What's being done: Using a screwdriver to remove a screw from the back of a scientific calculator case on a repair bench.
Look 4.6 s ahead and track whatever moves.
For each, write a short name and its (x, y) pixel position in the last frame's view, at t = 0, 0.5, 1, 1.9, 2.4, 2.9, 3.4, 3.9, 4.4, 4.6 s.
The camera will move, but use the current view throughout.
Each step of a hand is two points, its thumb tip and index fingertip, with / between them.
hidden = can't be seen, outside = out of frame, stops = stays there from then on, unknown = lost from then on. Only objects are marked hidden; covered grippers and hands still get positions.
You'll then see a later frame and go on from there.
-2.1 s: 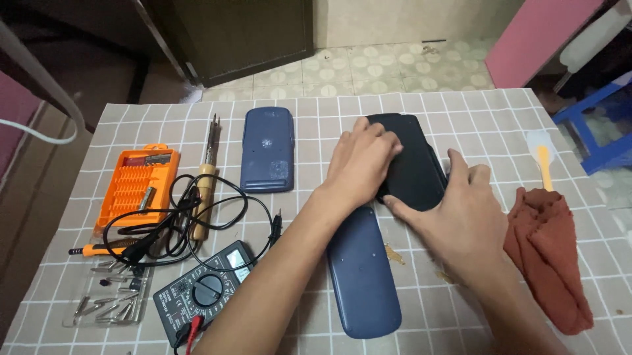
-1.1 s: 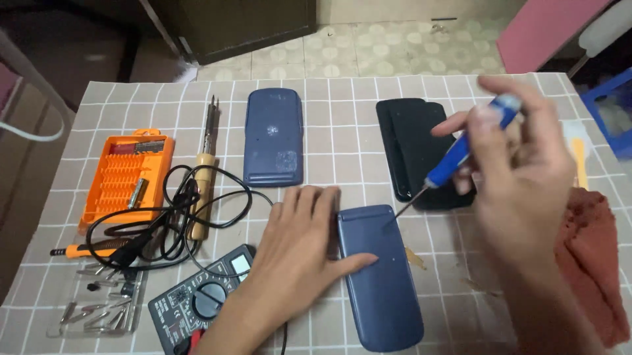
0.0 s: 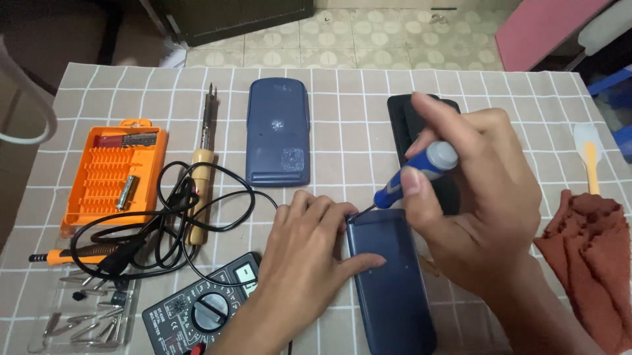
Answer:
blue and grey screwdriver: (403, 184) (409, 182) (400, 189) (401, 199) (402, 197) (403, 201) (397, 208) (398, 217) (392, 202) (394, 213)
right hand: (412, 165)/(420, 106) (422, 153)/(435, 98) (400, 163)/(425, 134) (400, 182)/(441, 141) (402, 181)/(443, 138) (405, 186)/(433, 148) (400, 193)/(422, 165) (406, 214)/(424, 180) (427, 196)/(428, 163) (393, 219)/(429, 186)

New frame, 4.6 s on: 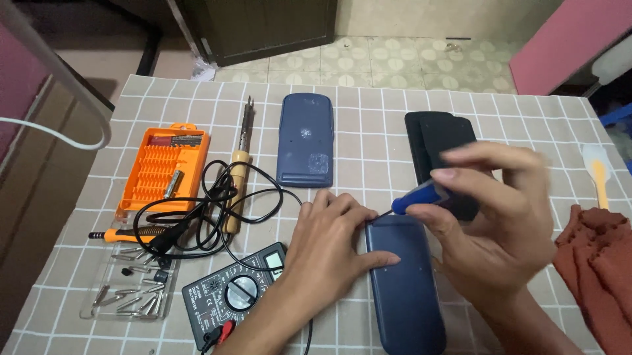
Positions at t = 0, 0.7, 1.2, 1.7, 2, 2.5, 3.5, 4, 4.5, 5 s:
left hand: (400, 262)/(377, 216) (400, 265)/(368, 222) stops
right hand: (412, 204)/(444, 176) (454, 182)/(454, 164) (428, 195)/(443, 172) (422, 200)/(441, 167) (448, 192)/(447, 157) (451, 200)/(442, 177) (437, 206)/(440, 191) (452, 208)/(436, 185) (454, 207)/(442, 178) (455, 202)/(447, 183)

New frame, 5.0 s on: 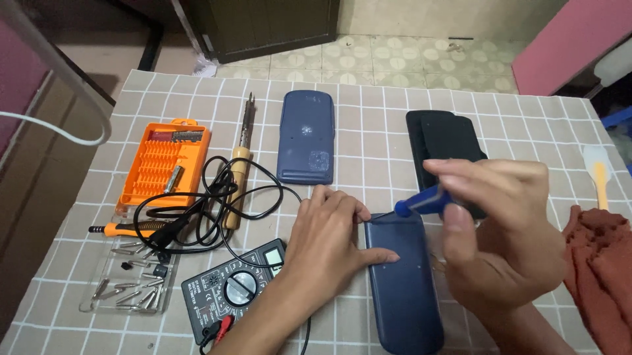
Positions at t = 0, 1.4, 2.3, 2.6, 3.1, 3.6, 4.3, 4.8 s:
right hand: (455, 199)/(447, 181) (470, 203)/(459, 173) (412, 204)/(457, 191) (437, 196)/(453, 185) (432, 197)/(450, 185) (447, 194)/(470, 187) (418, 211)/(460, 189) (447, 197)/(452, 176)

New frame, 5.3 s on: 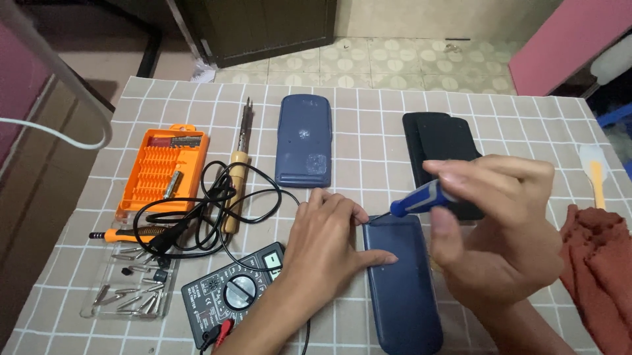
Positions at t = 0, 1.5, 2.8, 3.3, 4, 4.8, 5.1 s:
blue and grey screwdriver: (412, 202) (417, 204) (413, 206) (414, 210) (419, 216) (416, 210) (415, 208)
right hand: (433, 200)/(448, 179) (450, 195)/(453, 181) (428, 193)/(447, 190) (415, 207)/(439, 191) (412, 204)/(442, 189) (432, 211)/(446, 198) (425, 196)/(446, 188)

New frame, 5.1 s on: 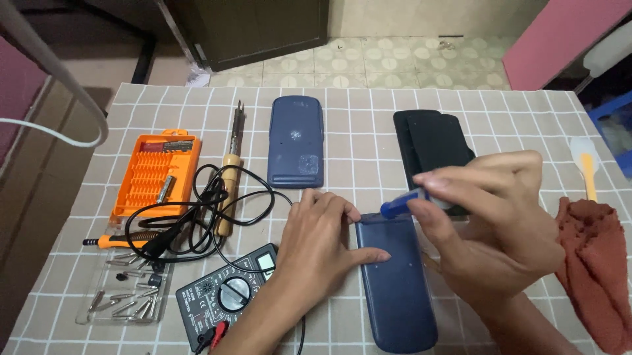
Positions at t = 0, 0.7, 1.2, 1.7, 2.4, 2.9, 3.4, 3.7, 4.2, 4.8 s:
right hand: (409, 193)/(429, 184) (417, 186)/(436, 167) (412, 192)/(430, 181) (413, 188)/(434, 176) (404, 197)/(434, 197) (418, 202)/(433, 195) (418, 205)/(419, 193) (391, 215)/(421, 208) (412, 214)/(418, 202) (434, 208)/(425, 202)

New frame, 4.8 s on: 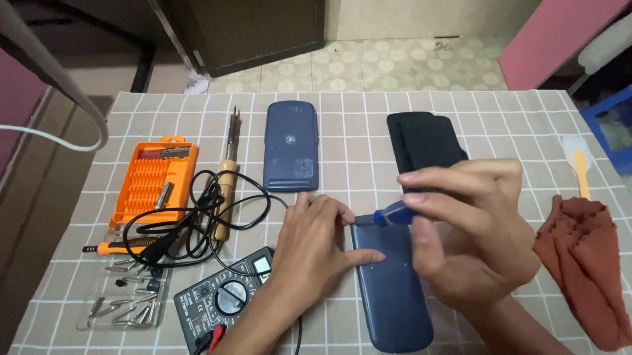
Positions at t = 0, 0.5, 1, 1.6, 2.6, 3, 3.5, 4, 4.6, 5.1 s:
right hand: (419, 209)/(411, 203) (424, 205)/(410, 194) (409, 195)/(407, 189) (398, 195)/(405, 191) (396, 197)/(417, 196) (400, 215)/(410, 197) (414, 212)/(405, 189) (418, 204)/(405, 187) (412, 197)/(414, 173) (400, 197)/(412, 181)

